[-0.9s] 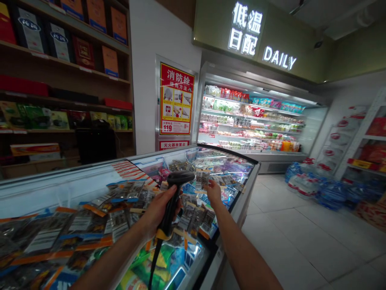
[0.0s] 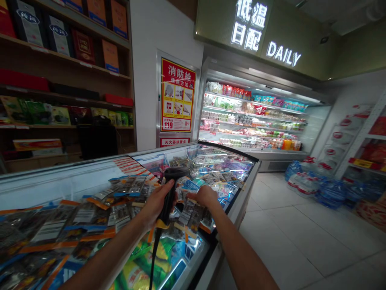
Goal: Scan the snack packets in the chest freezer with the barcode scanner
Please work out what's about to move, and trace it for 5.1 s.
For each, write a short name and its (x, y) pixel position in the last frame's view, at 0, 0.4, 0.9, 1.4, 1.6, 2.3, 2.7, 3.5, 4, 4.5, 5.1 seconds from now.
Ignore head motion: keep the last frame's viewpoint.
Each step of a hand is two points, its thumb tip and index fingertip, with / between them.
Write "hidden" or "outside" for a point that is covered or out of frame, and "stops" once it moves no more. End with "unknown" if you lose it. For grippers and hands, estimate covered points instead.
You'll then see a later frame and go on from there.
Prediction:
black and yellow barcode scanner: (171, 193) (170, 192) (172, 194) (176, 195) (176, 196) (175, 194) (172, 194) (175, 196) stops
blue-edged snack packet: (190, 209) (200, 187) (212, 177) (212, 175) (212, 175) (210, 174) (213, 178) hidden hidden hidden hidden
orange-edged snack packet: (197, 217) (197, 217) (197, 217) (197, 217) (197, 217) (197, 217) (197, 217) (203, 181) (208, 185) (223, 182) hidden
left hand: (175, 181)/(177, 192) (175, 181)/(175, 191) (178, 182)/(178, 195) (181, 185)/(182, 196) (182, 186)/(183, 197) (179, 183)/(183, 191) (177, 183)/(182, 190) (180, 184)/(183, 192) stops
right hand: (188, 195)/(198, 198) (200, 183)/(203, 180) (211, 178)/(213, 179) (210, 178)/(214, 177) (210, 178)/(214, 177) (208, 180)/(212, 178) (211, 179)/(216, 176) (207, 182)/(209, 176) (209, 180)/(212, 177) (222, 178)/(226, 175) (208, 216)/(203, 203)

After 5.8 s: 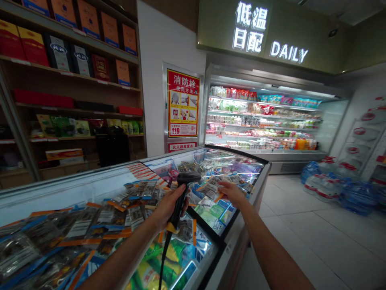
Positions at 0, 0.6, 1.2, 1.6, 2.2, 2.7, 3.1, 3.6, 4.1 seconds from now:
black and yellow barcode scanner: (182, 197) (183, 197) (175, 193) (173, 192) (176, 195) (180, 197) (182, 198) (176, 195) (177, 194)
orange-edged snack packet: (212, 190) (210, 182) (218, 184) hidden hidden hidden hidden hidden hidden
orange-edged snack packet: hidden hidden (187, 195) (187, 195) (199, 188) (208, 183) (210, 183) (218, 182) (220, 194)
left hand: (186, 185)/(190, 193) (187, 186)/(190, 194) (178, 182)/(180, 192) (176, 180)/(179, 191) (180, 182)/(184, 191) (185, 184)/(188, 193) (188, 186)/(190, 197) (182, 182)/(183, 192) (183, 182)/(184, 195)
right hand: (218, 190)/(217, 186) (213, 189)/(211, 186) (219, 183)/(218, 179) (189, 186)/(185, 177) unknown

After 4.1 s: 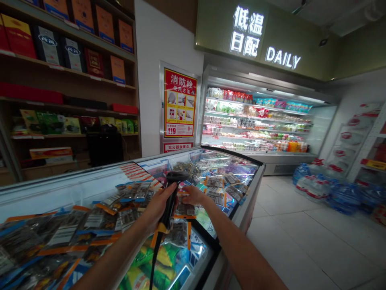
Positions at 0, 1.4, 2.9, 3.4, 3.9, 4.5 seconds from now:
black and yellow barcode scanner: (171, 196) (173, 198) (162, 208) (159, 205) (159, 205) (163, 209)
orange-edged snack packet: (185, 207) (215, 185) hidden hidden hidden hidden
orange-edged snack packet: hidden hidden (200, 183) (214, 188) (218, 191) hidden
orange-edged snack packet: (179, 233) (179, 233) (179, 233) (179, 233) (172, 231) (200, 185)
left hand: (178, 183)/(179, 196) (178, 186)/(180, 196) (169, 194)/(170, 208) (164, 191)/(167, 204) (165, 191)/(168, 204) (171, 196)/(172, 211)
right hand: (184, 201)/(181, 194) (218, 183)/(223, 176) (208, 184)/(208, 186) (208, 189)/(208, 186) (177, 238)/(177, 222) (200, 192)/(204, 180)

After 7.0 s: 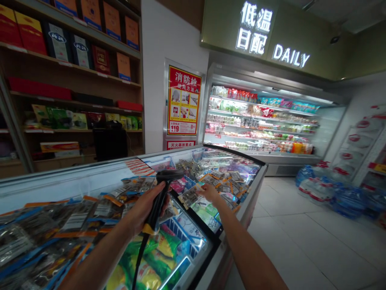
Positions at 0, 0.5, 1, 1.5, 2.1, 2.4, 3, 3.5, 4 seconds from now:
black and yellow barcode scanner: (160, 196) (174, 199) (173, 200) (173, 202) (172, 201) (167, 196) (157, 192) (195, 197) (208, 201)
orange-edged snack packet: (191, 196) (207, 178) (208, 179) (210, 177) (209, 175) (212, 177) hidden hidden hidden
left hand: (166, 183)/(168, 196) (181, 188)/(181, 198) (180, 189)/(180, 201) (180, 191)/(180, 202) (177, 189)/(179, 200) (171, 184)/(177, 194) (161, 179)/(166, 190) (172, 204)/(174, 196) (175, 211)/(170, 202)
right hand: (197, 191)/(201, 189) (212, 180)/(215, 180) (212, 180)/(215, 181) (214, 179)/(217, 180) (213, 179)/(218, 180) (212, 181)/(216, 179) (178, 190)/(175, 188) (196, 182)/(192, 186) (210, 193)/(205, 189)

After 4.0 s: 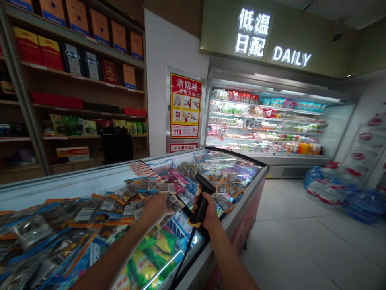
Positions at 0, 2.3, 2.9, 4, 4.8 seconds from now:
black and yellow barcode scanner: (202, 200) (205, 194) (204, 199) (202, 200) (193, 204)
blue-edged snack packet: hidden hidden (179, 180) (189, 187) hidden
left hand: (172, 209)/(168, 201) (189, 183)/(187, 180) (177, 182)/(175, 179) (186, 180)/(185, 176) (160, 188)/(155, 179)
right hand: (203, 193)/(199, 189) (208, 186)/(203, 188) (206, 189)/(198, 192) (203, 189)/(197, 193) (194, 193)/(186, 197)

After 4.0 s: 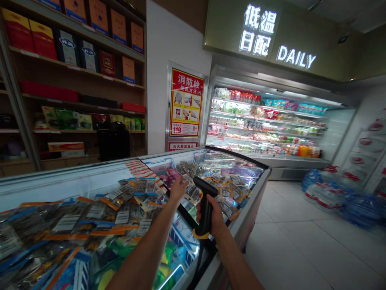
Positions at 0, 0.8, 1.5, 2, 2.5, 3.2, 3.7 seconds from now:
black and yellow barcode scanner: (206, 206) (195, 211) (194, 213) (199, 206) (201, 203) (197, 208) (196, 212)
blue-edged snack packet: hidden (141, 188) (161, 175) (165, 177) (181, 185) hidden hidden
clear snack packet: hidden hidden hidden hidden hidden (159, 221) (175, 184)
left hand: (187, 181)/(185, 177) (158, 190)/(152, 180) (153, 178)/(152, 173) (163, 179)/(163, 173) (174, 184)/(178, 176) (163, 214)/(162, 210) (171, 183)/(171, 183)
right hand: (207, 194)/(200, 197) (197, 198)/(187, 202) (194, 198)/(186, 205) (201, 193)/(193, 198) (203, 192)/(197, 196) (200, 196)/(192, 200) (198, 198)/(189, 205)

